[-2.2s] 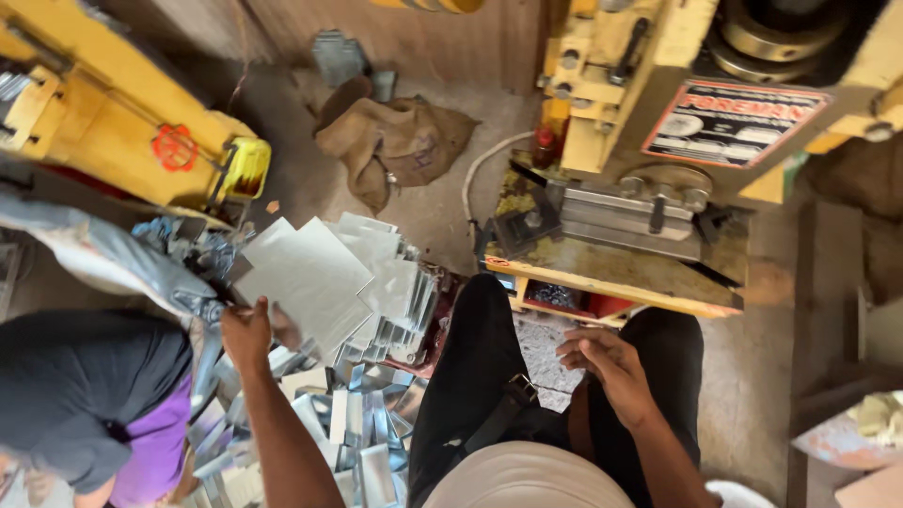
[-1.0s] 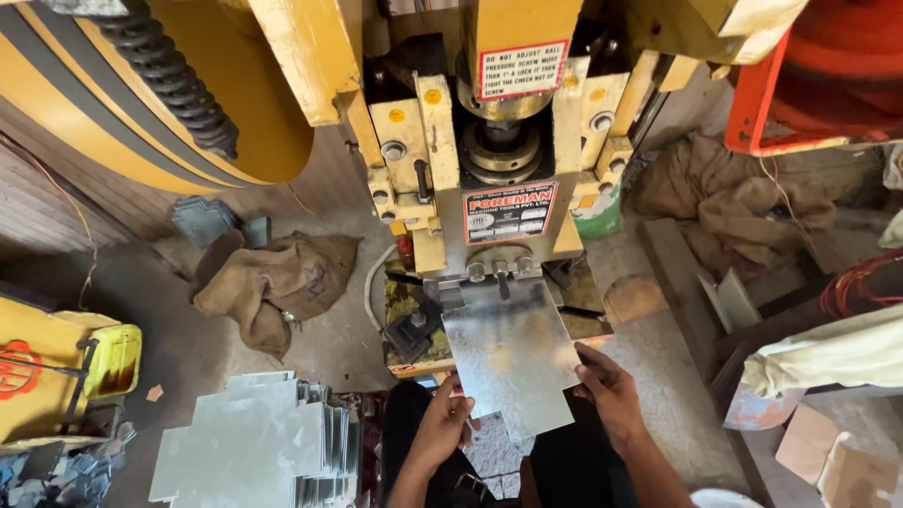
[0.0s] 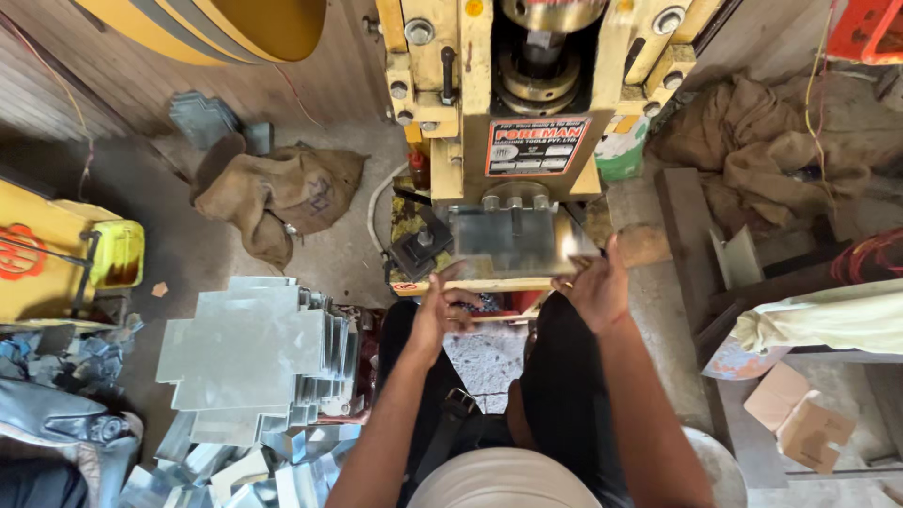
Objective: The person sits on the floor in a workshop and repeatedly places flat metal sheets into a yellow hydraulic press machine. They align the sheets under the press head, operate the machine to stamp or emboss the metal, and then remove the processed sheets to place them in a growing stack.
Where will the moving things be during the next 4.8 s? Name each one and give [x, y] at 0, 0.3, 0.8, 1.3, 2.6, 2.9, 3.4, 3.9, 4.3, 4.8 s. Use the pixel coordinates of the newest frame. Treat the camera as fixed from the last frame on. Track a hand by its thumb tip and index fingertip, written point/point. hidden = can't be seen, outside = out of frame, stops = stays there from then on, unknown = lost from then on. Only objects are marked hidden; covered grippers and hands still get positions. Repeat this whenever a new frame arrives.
notched silver metal sheet: [516, 246] [558, 257] [519, 271] [510, 257] [509, 246] [514, 244] [516, 232] [520, 258] [518, 246] [514, 227]
left hand: [430, 274]/[457, 266] [458, 291]/[489, 275] [480, 304]/[477, 281] [458, 285]/[467, 276] [469, 282]/[467, 266] [474, 285]/[472, 270] [509, 293]/[507, 297] [511, 284]/[505, 309] [427, 258]/[460, 257] [467, 257]/[453, 228]
right hand: [608, 244]/[571, 241] [617, 276]/[597, 258] [586, 300]/[601, 270] [574, 280]/[572, 262] [531, 289]/[525, 293] [535, 286]/[531, 286] [536, 285]/[527, 285] [592, 269]/[545, 274] [568, 265]/[581, 235] [546, 257]/[576, 221]

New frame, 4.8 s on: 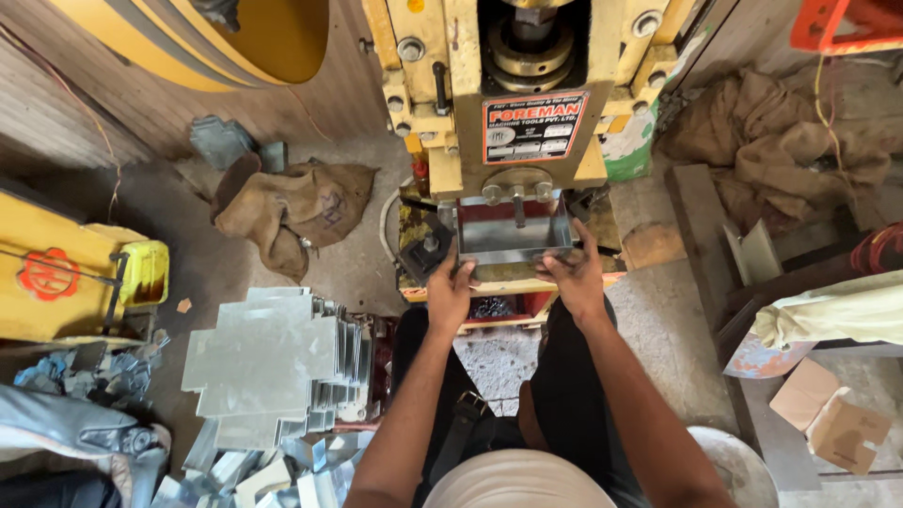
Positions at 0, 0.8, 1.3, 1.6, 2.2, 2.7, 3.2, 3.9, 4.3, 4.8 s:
notched silver metal sheet: [515, 233] [525, 226] [424, 331] hidden hidden hidden hidden hidden hidden hidden
notched silver metal sheet: [261, 357] [261, 357] [261, 357] [261, 357] [216, 384] [484, 320] [524, 274] [530, 264] [532, 249] [529, 267]
left hand: [470, 264]/[456, 236] [484, 279]/[462, 252] [487, 353]/[492, 345] [346, 313]/[325, 309] [182, 409]/[146, 419] [437, 309]/[428, 292] [480, 300]/[481, 301] [456, 280]/[474, 292] [467, 280]/[494, 283] [512, 311]/[500, 280]
right hand: [548, 261]/[576, 224] [567, 255]/[574, 228] [483, 336]/[485, 308] [435, 385]/[420, 387] [554, 322]/[540, 323] [550, 354]/[540, 322] [578, 291]/[583, 268] [617, 259]/[588, 250] [593, 241]/[580, 238] [599, 335]/[579, 330]

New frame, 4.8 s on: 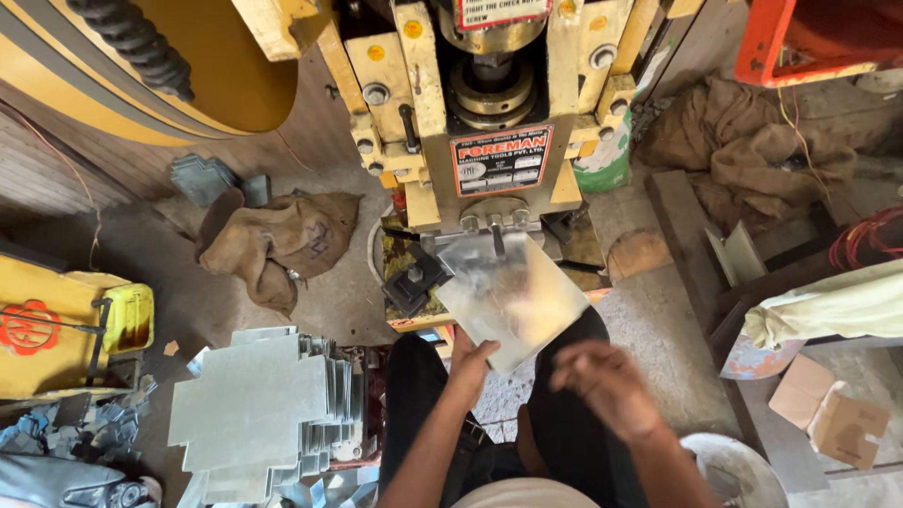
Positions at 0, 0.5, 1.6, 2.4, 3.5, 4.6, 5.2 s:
notched silver metal sheet: [511, 296] [503, 289] [507, 275] [505, 281] [504, 262] stops
left hand: [498, 341]/[485, 308] [460, 330]/[468, 328] [445, 316]/[478, 318] [470, 325]/[461, 305] [507, 274]/[521, 296] [469, 293]/[449, 262] [479, 286]/[440, 265]
right hand: [582, 365]/[562, 361] [563, 327]/[567, 296] [561, 268]/[552, 270] [520, 320]/[511, 330] [555, 304]/[530, 319] [546, 285]/[560, 260] [537, 282]/[566, 242]

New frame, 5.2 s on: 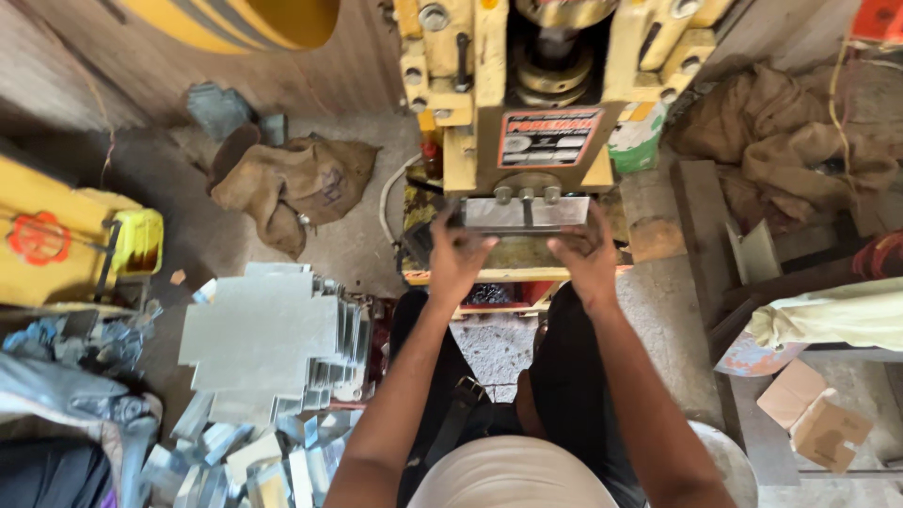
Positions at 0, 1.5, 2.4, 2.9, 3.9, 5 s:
notched silver metal sheet: [258, 334] [251, 349] [447, 311] [536, 272] [537, 244] [528, 254]
left hand: [493, 244]/[454, 220] [240, 357]/[193, 363] [399, 311]/[386, 297] [488, 300]/[486, 300] [456, 260]/[497, 275] [481, 293]/[484, 278]
right hand: [553, 247]/[588, 208] [449, 365]/[439, 357] [534, 351]/[518, 312] [588, 299]/[591, 272] [600, 233]/[588, 232] [585, 295]/[589, 268]

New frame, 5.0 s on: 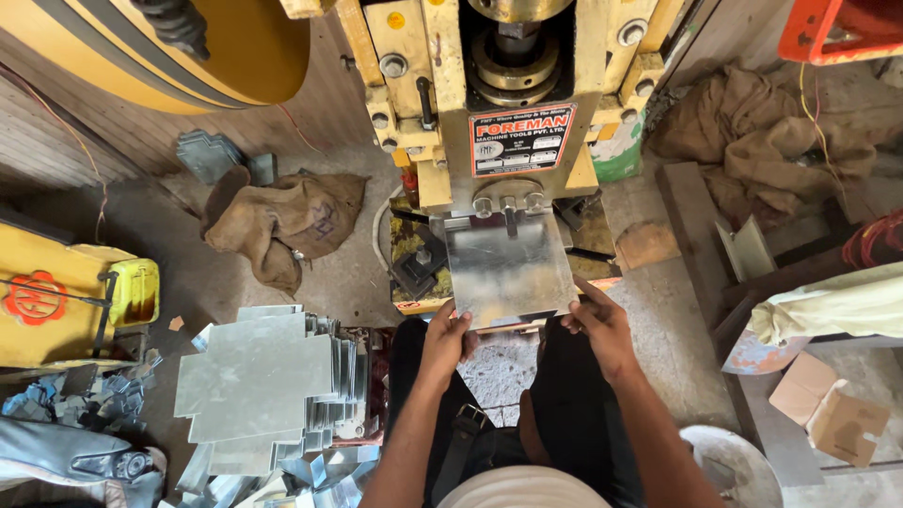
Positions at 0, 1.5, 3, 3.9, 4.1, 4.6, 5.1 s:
notched silver metal sheet: [509, 270] [507, 256] [547, 293] [504, 236] [506, 238] [522, 235] [454, 312]
left hand: [469, 312]/[472, 297] [483, 302]/[477, 289] [510, 310]/[524, 325] [467, 276]/[446, 245] [469, 274]/[440, 254] [489, 289]/[457, 244] [467, 385]/[457, 360]
right hand: [571, 305]/[573, 277] [536, 300]/[530, 295] [608, 268]/[566, 267] [541, 269]/[562, 239] [542, 267]/[567, 234] [559, 264]/[564, 242] [510, 318]/[516, 295]

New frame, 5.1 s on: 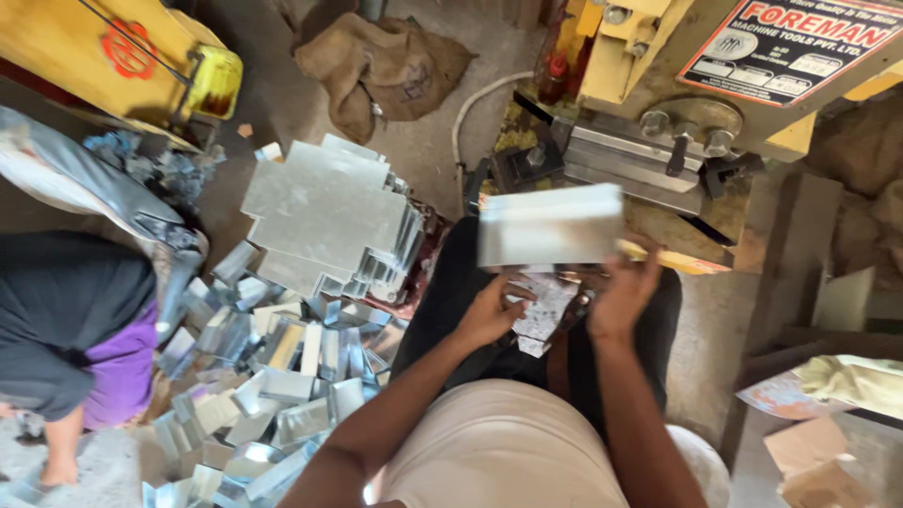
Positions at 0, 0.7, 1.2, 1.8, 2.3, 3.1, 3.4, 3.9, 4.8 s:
notched silver metal sheet: [322, 209] [322, 209] [322, 209] [322, 209] [322, 209] [322, 209] [322, 209] [307, 248] [536, 261]
left hand: [523, 302]/[523, 275] [420, 120]/[407, 92] [378, 164]/[354, 136] [345, 220]/[324, 190] [424, 152]/[399, 118] [387, 201]/[351, 167] [386, 181]/[353, 152] [272, 281]/[239, 284] [467, 253]/[471, 231]
right hand: [610, 259]/[626, 239] [516, 234]/[502, 225] [493, 261]/[478, 251] [455, 343]/[435, 330] [513, 312]/[492, 299] [428, 392]/[408, 382] [420, 389]/[403, 373] [470, 314]/[457, 298] [582, 314]/[576, 290]

